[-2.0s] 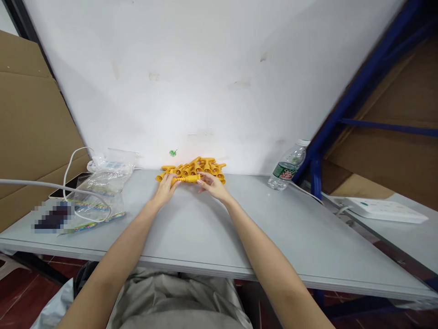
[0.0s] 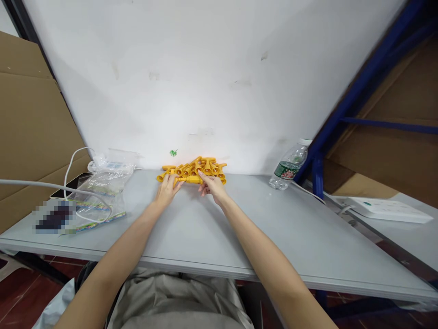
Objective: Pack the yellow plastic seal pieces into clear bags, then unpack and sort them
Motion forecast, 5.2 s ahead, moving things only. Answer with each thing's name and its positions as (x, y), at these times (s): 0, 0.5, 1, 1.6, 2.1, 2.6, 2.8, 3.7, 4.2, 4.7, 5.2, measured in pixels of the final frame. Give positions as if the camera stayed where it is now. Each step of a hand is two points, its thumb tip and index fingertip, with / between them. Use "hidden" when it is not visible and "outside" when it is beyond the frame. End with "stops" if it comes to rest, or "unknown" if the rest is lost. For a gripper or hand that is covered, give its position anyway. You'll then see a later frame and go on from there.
clear plastic bag with colorful header: (106, 186) (106, 186) (106, 186) (106, 186) (106, 186) (106, 186) (106, 186) (106, 186) (104, 186) (129, 174) (128, 181)
yellow plastic seal piece: (190, 179) (194, 164) (194, 163) hidden hidden hidden hidden hidden hidden hidden hidden
left hand: (182, 182)/(179, 177) (176, 177)/(170, 166) (171, 176)/(171, 171) (170, 177)/(171, 174) (159, 175)/(158, 171) (166, 174)/(169, 172) (169, 176)/(171, 173) (146, 175)/(142, 164) (124, 181)/(118, 171) (148, 175)/(158, 157) (147, 196)/(159, 188)
right hand: (197, 170)/(201, 183) (204, 164)/(207, 166) (189, 170)/(185, 165) (208, 171)/(209, 161) (226, 181)/(227, 180) (230, 181)/(230, 179) (228, 179)/(229, 174) (229, 181)/(232, 172) (229, 181)/(232, 172) (229, 181)/(232, 172) (208, 179)/(203, 170)

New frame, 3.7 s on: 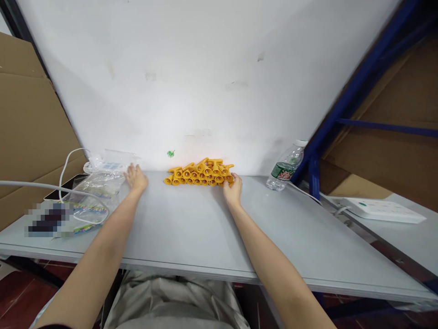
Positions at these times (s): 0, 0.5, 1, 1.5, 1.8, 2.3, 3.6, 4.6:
clear plastic bag with colorful header: (101, 186) (100, 187) (124, 175) (123, 183) (125, 184) (124, 183) (121, 186) (133, 188)
yellow plastic seal piece: (168, 180) (168, 180) (168, 180) (168, 180) (168, 180) (170, 177) (162, 187) (150, 192)
left hand: (142, 176)/(138, 165) (120, 182)/(114, 172) (144, 176)/(155, 158) (143, 197)/(156, 189) (148, 184)/(146, 180) (152, 190)/(146, 183) (143, 186)/(145, 187) (130, 175)/(132, 173)
right hand: (226, 182)/(229, 173) (226, 182)/(229, 173) (226, 182)/(229, 173) (205, 180)/(200, 171) (170, 183)/(166, 179) (164, 181)/(164, 178) (174, 192)/(169, 186) (159, 199)/(159, 191)

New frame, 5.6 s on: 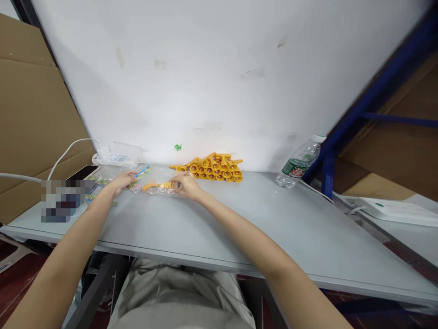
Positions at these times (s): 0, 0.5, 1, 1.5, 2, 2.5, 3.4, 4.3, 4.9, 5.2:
clear plastic bag with colorful header: (153, 181) (157, 181) (160, 181) (160, 183) (159, 185) (158, 186) (155, 186) (155, 186) (158, 188) (160, 189)
yellow plastic seal piece: (158, 186) (157, 184) (158, 183) (154, 187) (151, 190) stops
yellow plastic seal piece: (178, 169) (178, 169) (178, 169) (178, 169) (178, 169) (178, 169) (174, 167) (173, 147) (193, 181) (182, 185)
left hand: (142, 180)/(139, 175) (145, 182)/(142, 176) (147, 181)/(144, 175) (145, 182)/(144, 176) (139, 184)/(139, 179) (149, 176)/(147, 168) (149, 178)/(148, 172) (149, 178)/(148, 173) (154, 178)/(152, 173) (158, 179)/(156, 173)
right hand: (171, 189)/(170, 185) (170, 190)/(167, 184) (171, 192)/(169, 186) (166, 194)/(167, 187) (164, 197)/(162, 188) (164, 196)/(161, 190) (174, 174)/(175, 173) (175, 152)/(177, 151) (201, 178)/(203, 174) (188, 186)/(190, 179)

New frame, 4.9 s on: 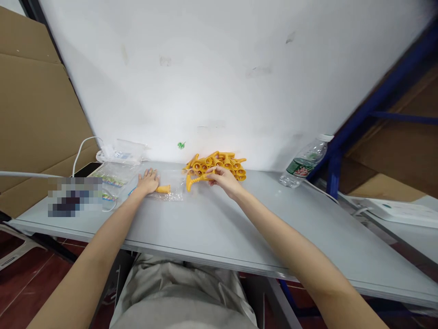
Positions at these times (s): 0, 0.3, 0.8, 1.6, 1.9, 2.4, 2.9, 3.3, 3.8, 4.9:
yellow plastic seal piece: (198, 179) (187, 182) (183, 183) (174, 180) (170, 179) (165, 178) stops
yellow plastic seal piece: hidden (187, 169) (187, 169) (187, 169) (187, 169) (187, 169) (186, 169) (184, 169) (198, 144) (181, 179)
right hand: (205, 175)/(208, 172) (192, 183)/(194, 177) (186, 185)/(188, 181) unknown

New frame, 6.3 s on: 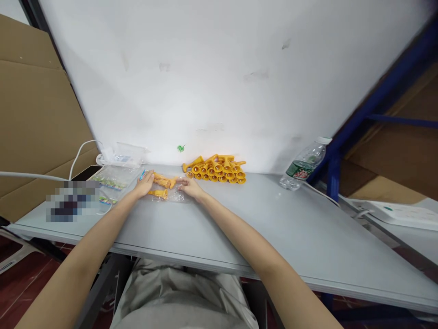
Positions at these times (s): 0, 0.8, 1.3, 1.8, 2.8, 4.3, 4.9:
yellow plastic seal piece: (191, 164) (191, 164) (191, 164) (191, 164) (185, 157) (185, 183) (176, 189)
left hand: (152, 175)/(154, 171) (158, 181)/(158, 184) (157, 181)/(159, 184) (157, 181)/(159, 183) (157, 182)/(160, 183) (158, 181)/(159, 181) (162, 179)/(162, 178)
right hand: (178, 188)/(174, 182) (170, 188)/(166, 183) (172, 188)/(170, 185) (185, 173)/(181, 175) (189, 157)/(186, 155) (190, 180)/(192, 177) (181, 186)/(184, 187)

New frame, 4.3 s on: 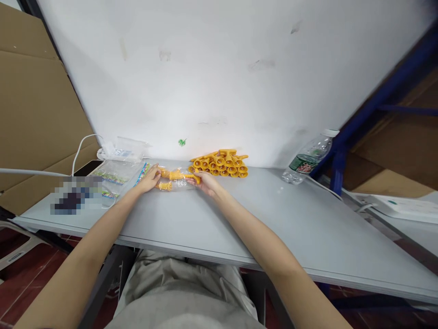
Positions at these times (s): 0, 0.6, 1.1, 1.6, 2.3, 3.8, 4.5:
yellow plastic seal piece: (187, 177) (178, 183) (170, 181) stops
yellow plastic seal piece: hidden hidden (194, 167) (194, 167) (195, 165) (192, 175) (180, 178)
left hand: (160, 175)/(161, 176) (164, 173)/(164, 172) (155, 164)/(159, 166) (158, 172)/(160, 167) (157, 171)/(159, 167) (159, 172)/(160, 168) (159, 171)/(162, 169)
right hand: (193, 174)/(194, 171) (183, 180)/(187, 182) (172, 179)/(176, 179) (179, 180)/(180, 180) (195, 169)/(189, 169) (193, 182)/(190, 178) (187, 182)/(183, 181)

